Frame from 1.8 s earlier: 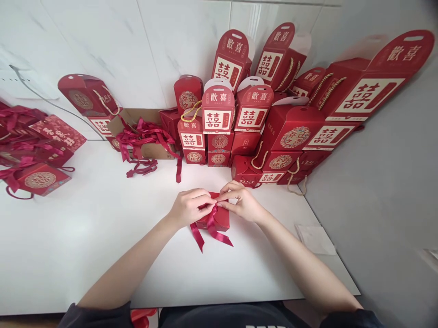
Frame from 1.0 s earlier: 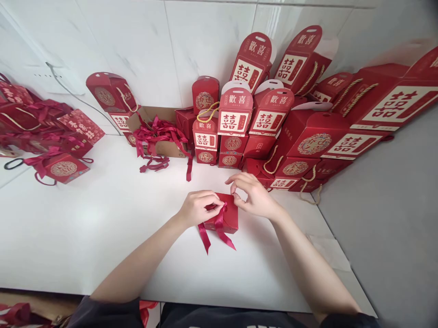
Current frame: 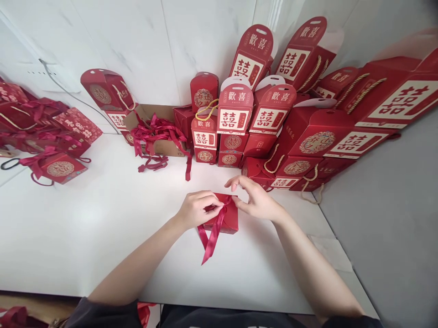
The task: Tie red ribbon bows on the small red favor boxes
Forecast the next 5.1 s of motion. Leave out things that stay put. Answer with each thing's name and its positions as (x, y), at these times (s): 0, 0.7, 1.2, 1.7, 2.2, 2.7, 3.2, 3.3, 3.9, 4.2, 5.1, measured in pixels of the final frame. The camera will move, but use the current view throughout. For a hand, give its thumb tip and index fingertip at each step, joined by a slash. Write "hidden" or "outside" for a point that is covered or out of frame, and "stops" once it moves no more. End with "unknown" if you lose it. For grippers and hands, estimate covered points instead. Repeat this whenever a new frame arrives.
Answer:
red satin ribbon: (220, 215) (220, 213) (223, 207) (225, 203) (224, 207) (225, 205) (226, 206) (226, 208) (222, 209) stops
left hand: (220, 206)/(222, 208) (219, 205)/(221, 208) (220, 205)/(222, 208) (219, 206)/(221, 208) (220, 206)/(223, 208) (220, 206)/(222, 209) (220, 206)/(223, 208) (221, 206)/(223, 208) (216, 209)/(216, 201) (211, 210)/(207, 205) (210, 207)/(210, 203)
right hand: (235, 200)/(231, 196) (228, 201)/(228, 201) (235, 198)/(232, 185) (254, 184)/(249, 185) (235, 204)/(229, 203) (258, 195)/(250, 196) (236, 192)/(239, 210) (236, 192)/(240, 213) (238, 208)/(245, 214) (238, 210)/(247, 213) (231, 206)/(238, 215)

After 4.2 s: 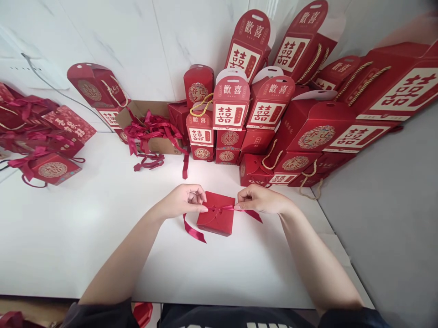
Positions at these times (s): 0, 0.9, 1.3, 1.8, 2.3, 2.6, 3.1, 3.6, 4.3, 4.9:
small red favor box: (216, 213) (217, 212) (216, 212) (214, 213) (217, 214) (218, 216) (217, 219) (212, 222) (220, 216) (216, 211)
red satin ribbon: (218, 209) (217, 207) (216, 207) (213, 210) (216, 211) (216, 213) (219, 213) (212, 218) (217, 209) (217, 201)
left hand: (207, 210)/(204, 204) (207, 206)/(207, 202) (208, 199)/(200, 209) (192, 217)/(193, 222) (195, 221)/(196, 228) (192, 226)/(192, 227) (200, 227)/(202, 227) (208, 214)/(209, 219) (212, 210)/(215, 212) (216, 205)/(216, 202)
right hand: (235, 209)/(244, 212) (228, 205)/(235, 214) (226, 207)/(236, 218) (236, 209)/(237, 215) (236, 208)/(239, 211) (236, 208)/(238, 211) (234, 207)/(237, 211) (238, 211)/(239, 214) (230, 198)/(228, 203) (222, 194)/(219, 196)

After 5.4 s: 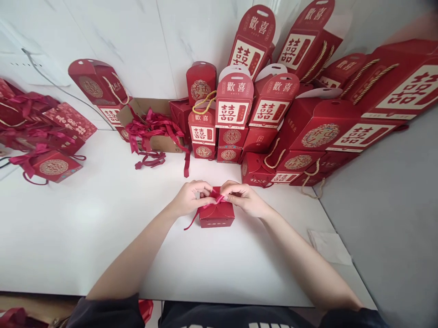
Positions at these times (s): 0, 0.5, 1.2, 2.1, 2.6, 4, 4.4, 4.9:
red satin ribbon: (216, 200) (216, 200) (215, 202) (215, 203) (214, 202) (219, 208) (215, 203) (216, 212)
left hand: (216, 201)/(215, 197) (215, 200)/(208, 192) (216, 205)/(207, 205) (216, 207)/(208, 202) (210, 202)/(214, 204) (211, 199)/(206, 205) (202, 204)/(194, 207) (201, 209)/(210, 220)
right hand: (224, 197)/(219, 200) (221, 200)/(224, 196) (216, 202)/(222, 201) (224, 206)/(217, 210) (219, 204)/(219, 205) (222, 205)/(221, 206) (236, 204)/(237, 204) (230, 205)/(230, 204)

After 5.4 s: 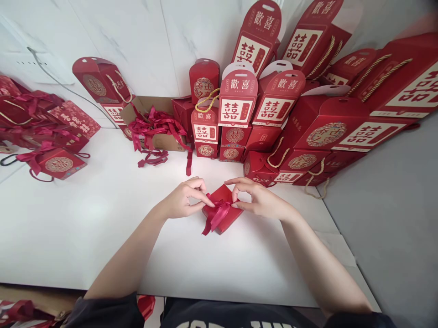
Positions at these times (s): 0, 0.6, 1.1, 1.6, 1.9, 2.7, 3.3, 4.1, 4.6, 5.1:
red satin ribbon: (219, 210) (219, 209) (219, 208) (220, 208) (219, 205) (217, 206) (220, 205) (226, 200) (228, 201) (234, 205)
left hand: (204, 201)/(214, 208) (207, 197)/(214, 197) (207, 194)/(222, 191) (209, 198)/(217, 198) (208, 195)/(211, 197) (225, 211)/(212, 204) (223, 210)/(209, 203) (220, 195)/(207, 202) (222, 194)/(209, 203) (229, 210)/(215, 202)
right hand: (235, 205)/(235, 204) (234, 203)/(237, 204) (234, 203)/(236, 206) (233, 204)/(234, 207) (228, 200)/(234, 209) (230, 201)/(238, 208) (231, 195)/(239, 200) (238, 216)/(233, 213) (256, 198)/(263, 212) (259, 213)/(265, 226)

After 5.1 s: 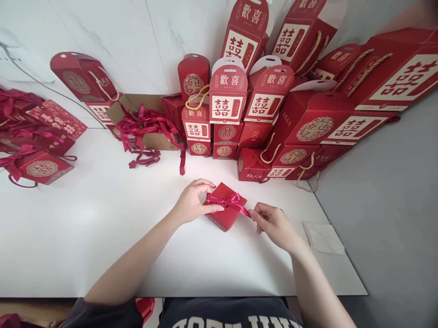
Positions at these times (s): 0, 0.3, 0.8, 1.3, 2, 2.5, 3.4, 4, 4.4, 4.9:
left hand: (223, 208)/(208, 201) (222, 205)/(213, 201) (221, 208)/(210, 207) (223, 210)/(215, 206) (217, 193)/(215, 188) (220, 201)/(218, 202) (212, 195)/(204, 205) (219, 203)/(205, 204) (218, 208)/(205, 206) (218, 209)/(205, 207)
right hand: (252, 209)/(259, 222) (246, 190)/(243, 191) (233, 196)/(236, 209) (230, 193)/(242, 204) (244, 188)/(244, 194) (240, 215)/(249, 227) (203, 233)/(206, 227) (237, 227)/(225, 231) (239, 193)/(230, 194) (224, 194)/(229, 204)

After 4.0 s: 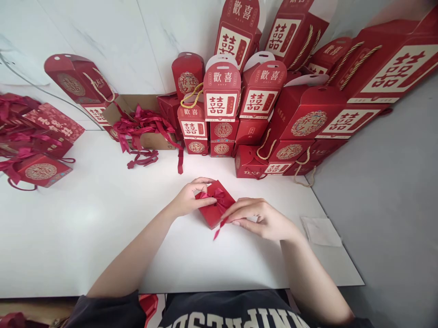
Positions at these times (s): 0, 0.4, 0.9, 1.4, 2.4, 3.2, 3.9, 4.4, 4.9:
red satin ribbon: (220, 200) (221, 201) (220, 202) (219, 200) (222, 194) (218, 205) (213, 200) (209, 201) (215, 203)
left hand: (216, 201)/(203, 201) (215, 205)/(203, 204) (215, 206)/(203, 205) (210, 195)/(203, 204) (213, 194)/(202, 202) (215, 193)/(197, 199) (203, 199)/(198, 187) (219, 233)/(228, 217) (210, 233)/(220, 232)
right hand: (234, 223)/(222, 227) (235, 190)/(226, 191) (221, 191)/(226, 201) (228, 188)/(230, 201) (239, 181)/(237, 190) (221, 231)/(229, 242) (229, 202)/(231, 210) (222, 215)/(224, 219) (223, 192)/(236, 200)

